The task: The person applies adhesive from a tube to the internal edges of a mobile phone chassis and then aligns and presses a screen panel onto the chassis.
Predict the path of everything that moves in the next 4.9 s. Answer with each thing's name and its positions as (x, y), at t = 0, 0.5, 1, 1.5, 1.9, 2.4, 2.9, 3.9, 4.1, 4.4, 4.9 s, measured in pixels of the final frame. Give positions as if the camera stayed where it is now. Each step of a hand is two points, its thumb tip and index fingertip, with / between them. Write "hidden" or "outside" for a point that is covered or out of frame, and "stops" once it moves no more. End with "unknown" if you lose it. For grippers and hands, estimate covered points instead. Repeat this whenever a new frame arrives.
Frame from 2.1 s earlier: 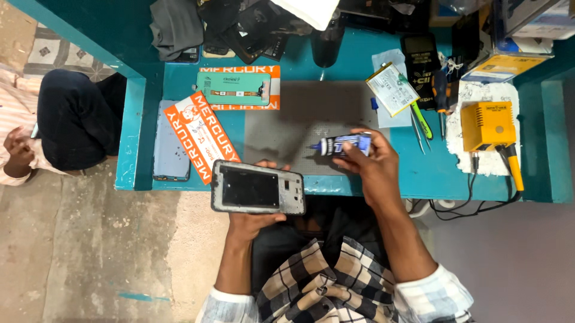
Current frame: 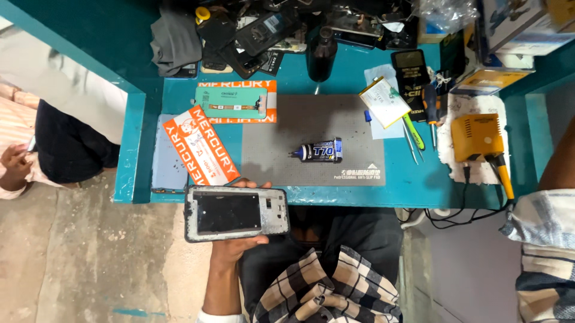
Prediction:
black and grey phone chassis: (236, 213) (235, 214) (236, 217) (233, 218) (258, 177) (280, 160) (273, 167) (280, 166) stops
blue and black adhesive tube: (320, 152) (320, 152) (319, 153) (322, 156) (352, 143) (337, 147) (338, 149) (323, 151) stops
left hand: (266, 241)/(242, 185) (265, 242)/(239, 186) (267, 242)/(238, 187) (265, 243)/(237, 188) (287, 203)/(261, 153) (301, 188)/(288, 146) (296, 193)/(279, 148) (300, 193)/(289, 153) stops

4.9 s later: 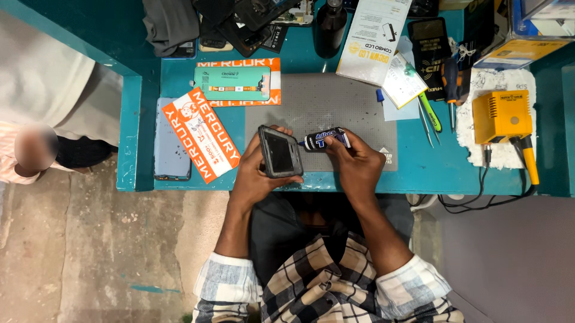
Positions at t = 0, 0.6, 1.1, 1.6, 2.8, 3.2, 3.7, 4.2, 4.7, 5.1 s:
blue and black adhesive tube: (325, 139) (325, 140) (325, 141) (324, 143) (325, 146) (325, 148) (324, 150) (326, 154) (328, 158) (328, 162)
right hand: (328, 139)/(334, 127) (328, 140)/(334, 130) (329, 141)/(335, 130) (328, 142)/(335, 130) (328, 146)/(337, 132) (328, 148)/(338, 135) (329, 150)/(337, 137) (331, 153)/(340, 141) (332, 159)/(341, 145) (334, 162)/(343, 148)

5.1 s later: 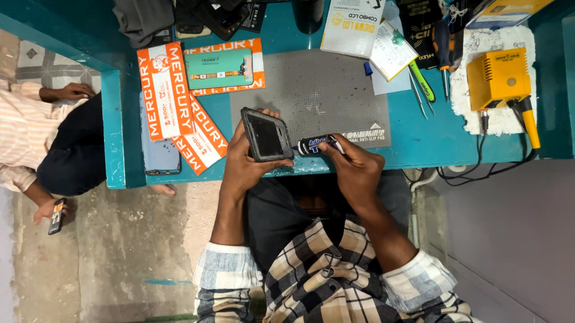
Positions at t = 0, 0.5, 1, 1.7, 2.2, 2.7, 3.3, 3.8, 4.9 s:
black and grey phone chassis: (267, 135) (267, 135) (266, 135) (262, 141) (274, 158) (277, 169) (274, 190) (272, 183) (275, 143)
blue and black adhesive tube: (317, 145) (319, 148) (320, 150) (342, 151) (316, 164) (317, 172) (309, 180) (304, 175) (294, 98)
left hand: (293, 166)/(277, 121) (294, 165)/(276, 121) (293, 165)/(277, 121) (294, 165)/(266, 115) (298, 155)/(272, 121) (305, 219)/(261, 130) (284, 225)/(245, 126) (265, 254)/(246, 127) (292, 187)/(246, 104)
right hand: (323, 145)/(332, 129) (324, 147)/(333, 133) (325, 150)/(334, 135) (350, 150)/(345, 148) (329, 159)/(319, 154) (328, 162)/(319, 157) (319, 171)/(308, 168) (313, 166)/(304, 163) (299, 95)/(302, 86)

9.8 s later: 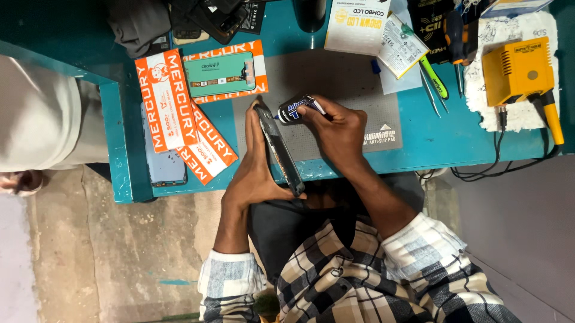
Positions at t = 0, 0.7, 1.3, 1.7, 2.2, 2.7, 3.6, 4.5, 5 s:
blue and black adhesive tube: (297, 110) (299, 111) (300, 111) (301, 112) (301, 113) (303, 114) (307, 120) (312, 127) (313, 130)
right hand: (299, 109)/(305, 95) (301, 109)/(306, 96) (302, 110)/(307, 96) (302, 110)/(307, 96) (303, 113)/(308, 96) (305, 114)/(311, 97) (308, 119)/(312, 104) (312, 126)/(318, 110) (314, 129)/(320, 113)

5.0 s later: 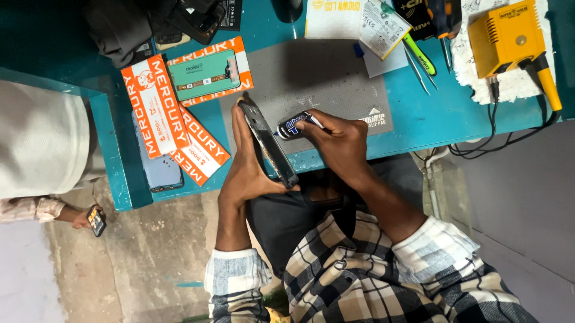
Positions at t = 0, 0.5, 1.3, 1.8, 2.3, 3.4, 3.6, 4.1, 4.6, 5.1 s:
blue and black adhesive tube: (297, 126) (298, 128) (299, 130) (299, 132) (301, 135) (306, 144) (307, 146) (309, 149) stops
right hand: (298, 124)/(302, 108) (299, 128)/(304, 111) (300, 128)/(305, 113) (301, 132)/(305, 116) (304, 134)/(309, 118) (309, 143)/(314, 126) (310, 144)/(316, 129) (312, 147)/(318, 133) stops

